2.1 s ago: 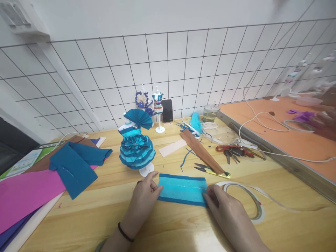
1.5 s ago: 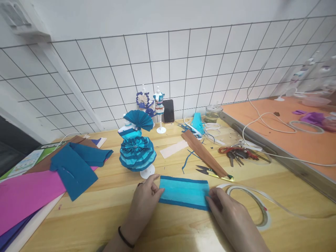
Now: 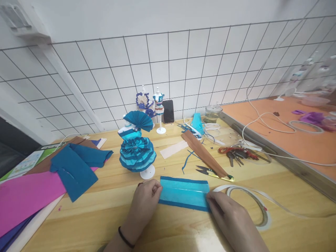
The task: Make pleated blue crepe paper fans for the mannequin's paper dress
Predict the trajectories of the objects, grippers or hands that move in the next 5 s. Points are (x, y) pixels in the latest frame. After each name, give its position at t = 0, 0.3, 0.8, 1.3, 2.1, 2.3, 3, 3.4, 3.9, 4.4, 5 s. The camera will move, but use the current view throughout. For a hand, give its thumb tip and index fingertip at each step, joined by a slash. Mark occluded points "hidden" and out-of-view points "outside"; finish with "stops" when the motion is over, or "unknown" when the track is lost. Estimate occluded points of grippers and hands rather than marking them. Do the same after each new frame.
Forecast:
left hand: (159, 187)/(161, 193) (159, 187)/(162, 192) (159, 187)/(161, 193) (158, 188)/(162, 192) (158, 187)/(160, 186) (158, 187)/(160, 186) (185, 216)/(186, 196) (190, 229)/(191, 200) stops
right hand: (211, 201)/(207, 203) (210, 199)/(206, 202) (208, 200)/(203, 198) (210, 199)/(204, 198) (209, 201)/(203, 198) (210, 203)/(203, 196) (220, 216)/(211, 213) (216, 220)/(208, 212) (216, 217)/(208, 207) (213, 204)/(207, 201) (214, 202)/(208, 200)

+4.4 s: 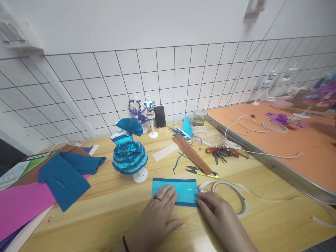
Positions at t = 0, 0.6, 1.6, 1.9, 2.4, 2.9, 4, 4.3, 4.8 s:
brown crepe paper strip: (192, 154) (192, 154) (192, 154) (192, 154) (190, 155) (184, 160) (177, 162) stops
right hand: (200, 199)/(195, 197) (200, 197)/(196, 196) (197, 192)/(193, 189) (198, 191)/(193, 187) (198, 189)/(194, 186) (201, 191)/(195, 189) (197, 209)/(188, 197) (191, 210)/(188, 195) (193, 208)/(192, 193)

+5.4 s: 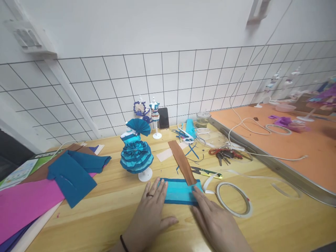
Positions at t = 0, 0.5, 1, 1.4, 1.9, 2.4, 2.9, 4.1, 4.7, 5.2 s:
yellow and black thread snips: (206, 172) (206, 172) (206, 172) (206, 172) (206, 172) (206, 172) (206, 172) (224, 158) (250, 216) (247, 220)
left hand: (177, 221)/(171, 185) (179, 224)/(173, 191) (171, 214)/(167, 187) (172, 212)/(170, 193) (168, 208)/(167, 192) (156, 193)/(160, 184) (161, 198)/(167, 190) (179, 191)/(175, 180) (170, 192)/(166, 188) (175, 195)/(171, 187)
right hand: (195, 208)/(192, 195) (197, 209)/(194, 196) (201, 208)/(198, 190) (185, 213)/(185, 210) (195, 211)/(193, 205) (200, 213)/(199, 211) (222, 194)/(223, 200) (218, 155)/(215, 156) (248, 217)/(251, 224) (240, 221)/(232, 217)

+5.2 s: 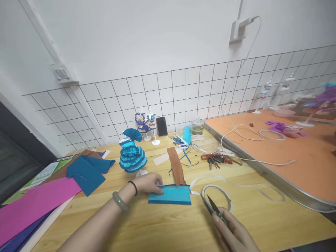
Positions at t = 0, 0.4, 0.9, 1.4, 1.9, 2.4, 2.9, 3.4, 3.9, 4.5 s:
light blue crepe paper strip with dark blue edges: (170, 195) (171, 198) (173, 198) (176, 195) (168, 204) (159, 216) (154, 213) (152, 213) (151, 214) (148, 217)
yellow and black thread snips: (219, 214) (210, 221) (216, 228) (218, 229) (213, 236) (199, 242) (192, 233) (188, 230) (185, 229) (183, 230)
left hand: (163, 194)/(162, 187) (175, 199)/(170, 192) (182, 198)/(179, 194) (188, 196)/(185, 192) (179, 203)/(177, 201) (169, 213)/(170, 212) (164, 213)/(165, 212) (162, 212)/(164, 213) (160, 213)/(161, 214) (156, 217)/(159, 216)
right hand: (210, 214)/(209, 213) (207, 209)/(199, 216) (210, 213)/(202, 220) (213, 214)/(204, 222) (208, 222)/(197, 231) (195, 221)/(186, 234) (190, 218)/(182, 229) (184, 212)/(179, 221) (183, 214)/(178, 224) (180, 214)/(176, 225)

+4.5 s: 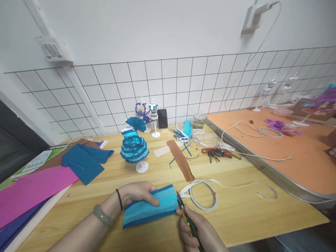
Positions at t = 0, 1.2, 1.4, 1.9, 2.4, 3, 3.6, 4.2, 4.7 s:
light blue crepe paper strip with dark blue edges: (151, 206) (152, 184) (151, 181) (159, 166) (161, 164) (165, 169) (162, 168) (163, 178) (154, 194)
yellow and black thread snips: (187, 218) (208, 178) stops
left hand: (159, 206)/(161, 205) (158, 188)/(162, 183) (155, 189)/(159, 183) (151, 173)/(149, 175) (152, 168)/(151, 172) (155, 175)/(156, 175) (153, 172)/(153, 172) (150, 186)/(156, 178) unknown
right hand: (183, 203)/(178, 214) (174, 180)/(172, 175) (163, 172)/(163, 176) (173, 161)/(171, 164) (176, 159)/(178, 164) (178, 156)/(177, 160) (179, 157)/(178, 158) (176, 164)/(175, 159) (169, 171)/(167, 168)

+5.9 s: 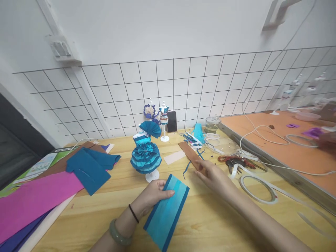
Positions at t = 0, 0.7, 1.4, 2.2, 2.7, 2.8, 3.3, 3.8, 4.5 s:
light blue crepe paper strip with dark blue edges: (167, 211) (172, 223) (194, 208) (194, 208) (194, 208) (194, 208) (194, 208) (194, 208) (187, 204)
yellow and black thread snips: hidden (234, 192) (256, 199) (274, 198) (271, 186) (254, 186) (247, 198) (258, 202) (192, 171)
roll of white double-sided tape: (258, 189) (258, 189) (258, 189) (267, 196) (252, 191) (246, 188) (248, 185) stops
left hand: (176, 193)/(176, 191) (177, 195)/(177, 190) (223, 192)/(224, 185) (242, 190)/(247, 192) (229, 183)/(234, 179) (225, 180)/(228, 178) (209, 178)/(212, 168) (183, 174)/(184, 165) (179, 186)/(173, 186)
right hand: (197, 171)/(194, 164) (252, 210)/(235, 196) (259, 204)/(249, 202) (272, 199)/(264, 199) (267, 195)/(255, 186) (258, 193)/(247, 183) (246, 203)/(241, 200) (257, 207)/(245, 198) (193, 171)/(189, 179)

